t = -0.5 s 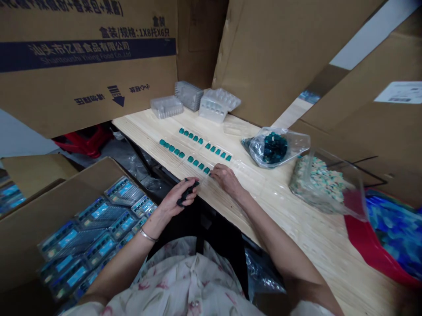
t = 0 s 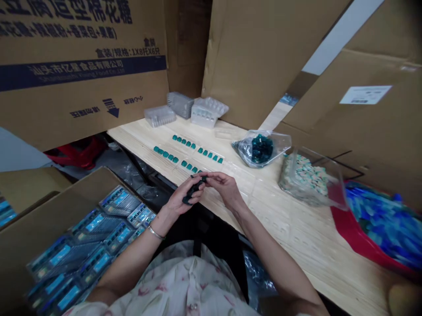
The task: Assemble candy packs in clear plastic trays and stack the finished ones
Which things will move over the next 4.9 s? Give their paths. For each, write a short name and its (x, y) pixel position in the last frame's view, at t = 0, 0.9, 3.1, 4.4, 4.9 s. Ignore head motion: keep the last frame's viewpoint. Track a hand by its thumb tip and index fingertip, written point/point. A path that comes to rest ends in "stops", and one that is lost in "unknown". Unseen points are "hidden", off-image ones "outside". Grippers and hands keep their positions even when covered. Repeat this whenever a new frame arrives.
handful of dark green candies: (193, 190) (200, 187) (270, 227) (228, 198) (231, 197)
small green square candy: (204, 179) (210, 180) (282, 216) (244, 196) (241, 192)
left hand: (201, 178)/(206, 174) (210, 182)/(207, 180) (295, 230)/(276, 218) (238, 197)/(236, 193) (240, 196)/(239, 192)
right hand: (207, 179)/(206, 176) (214, 182)/(213, 179) outside (248, 200)/(245, 197) (243, 197)/(244, 196)

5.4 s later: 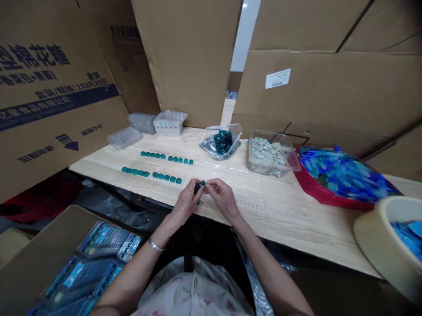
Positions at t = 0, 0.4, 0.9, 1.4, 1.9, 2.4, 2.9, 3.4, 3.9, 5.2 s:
handful of dark green candies: (197, 190) (198, 189) (190, 187) (192, 188) (186, 192) (175, 201) (167, 202) (174, 198) (183, 195) (186, 193)
small green square candy: (202, 183) (202, 184) (198, 183) (198, 185) (191, 190) (197, 185) (188, 186) hidden hidden hidden
left hand: (204, 187)/(203, 185) (202, 190)/(203, 186) (194, 185)/(196, 186) (198, 188)/(198, 188) (188, 192)/(191, 190) (183, 199)/(184, 195) (174, 193)/(178, 191) (173, 182)/(184, 181) (188, 182)/(191, 183) (193, 190)/(192, 187)
right hand: (206, 185)/(205, 186) (205, 187)/(204, 183) (204, 186)/(204, 179) (204, 186)/(198, 181) (196, 188)/(194, 182) (197, 188)/(196, 185) (191, 186)/(190, 192) (184, 189)/(182, 186) (194, 182)/(194, 177) (197, 186)/(197, 183)

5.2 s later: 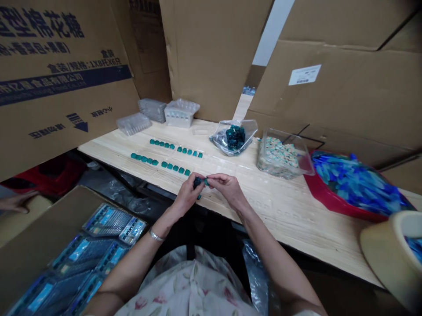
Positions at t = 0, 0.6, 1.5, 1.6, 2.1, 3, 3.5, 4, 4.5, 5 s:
handful of dark green candies: (197, 185) (194, 188) (189, 194) (188, 194) (196, 191) (197, 187) (200, 186) (202, 192) (197, 194) (197, 190)
small green square candy: hidden hidden hidden hidden hidden (207, 179) (206, 182) (208, 190) (212, 182) (211, 179)
left hand: (204, 183)/(203, 180) (203, 185)/(203, 183) (199, 189)/(199, 187) (197, 186)/(198, 184) (205, 187)/(206, 179) (206, 179)/(205, 179) (205, 185)/(207, 179) (205, 192)/(210, 186) (202, 194)/(204, 190) (206, 187)/(206, 186)
right hand: (209, 180)/(208, 177) (210, 180)/(208, 178) (208, 183)/(202, 183) (207, 184)/(203, 185) (199, 184)/(196, 182) (210, 180)/(209, 174) (212, 185)/(206, 176) (211, 189)/(209, 185) (214, 182)/(209, 183) (215, 180)/(212, 180)

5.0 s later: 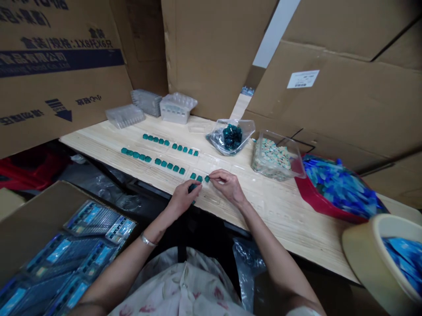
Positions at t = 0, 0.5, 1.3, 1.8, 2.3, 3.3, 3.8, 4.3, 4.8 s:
handful of dark green candies: (192, 190) (195, 194) (188, 195) (199, 195) (199, 191) (197, 199) (198, 202) (195, 203) (197, 195)
left hand: (201, 187)/(202, 186) (206, 181)/(205, 185) (198, 182)/(201, 183) (206, 178)/(209, 187) (210, 181)/(209, 183) (210, 185)/(206, 189) (210, 188)/(211, 190) (207, 189)/(208, 189) (202, 178)/(207, 183)
right hand: (211, 180)/(208, 180) (210, 184)/(206, 181) (205, 182)/(204, 186) (203, 184)/(202, 180) (212, 182)/(212, 179) (219, 184)/(217, 179) (219, 187)/(216, 184) (214, 184)/(209, 185) (207, 194)/(203, 187)

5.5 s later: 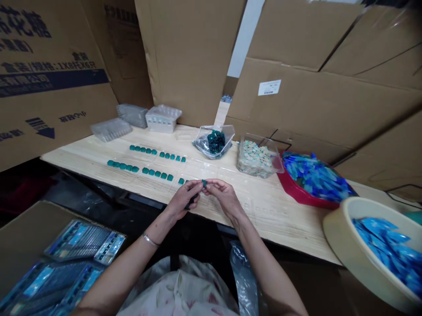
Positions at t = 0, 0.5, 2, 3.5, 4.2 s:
handful of dark green candies: (191, 199) (192, 204) (192, 195) (186, 201) (177, 198)
small green square candy: hidden hidden hidden (201, 185) (197, 165)
left hand: (202, 184)/(203, 184) (205, 189)/(203, 193) (192, 175)/(204, 183) (199, 184)/(200, 189) (186, 182)/(190, 184)
right hand: (208, 186)/(206, 182) (208, 193)/(206, 188) (198, 194)/(194, 188) (204, 185)/(206, 178) (196, 165)/(197, 164)

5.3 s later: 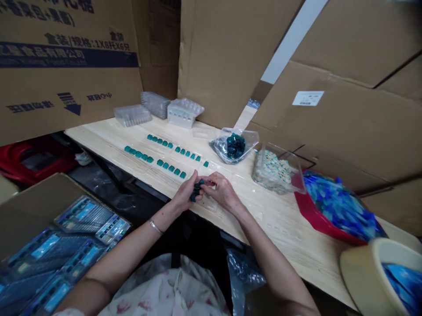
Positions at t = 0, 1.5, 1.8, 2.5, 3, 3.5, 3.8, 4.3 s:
handful of dark green candies: (196, 190) (197, 193) (192, 196) (196, 191) (203, 197) (207, 187) (210, 186) (200, 184)
small green square candy: hidden (217, 174) (214, 165) stops
left hand: (199, 171)/(209, 179) (211, 179)/(211, 179) (207, 180)/(209, 181) (199, 169)/(210, 176) (216, 177)/(219, 180) (220, 184)/(221, 182) (214, 188)/(221, 182) (212, 185)/(210, 184)
right hand: (205, 184)/(201, 182) (218, 176)/(216, 173) (214, 165)/(213, 166) (205, 181)/(202, 181) (219, 182)/(218, 177) (223, 184)/(219, 183) (220, 185)/(220, 183) (222, 169)/(220, 168)

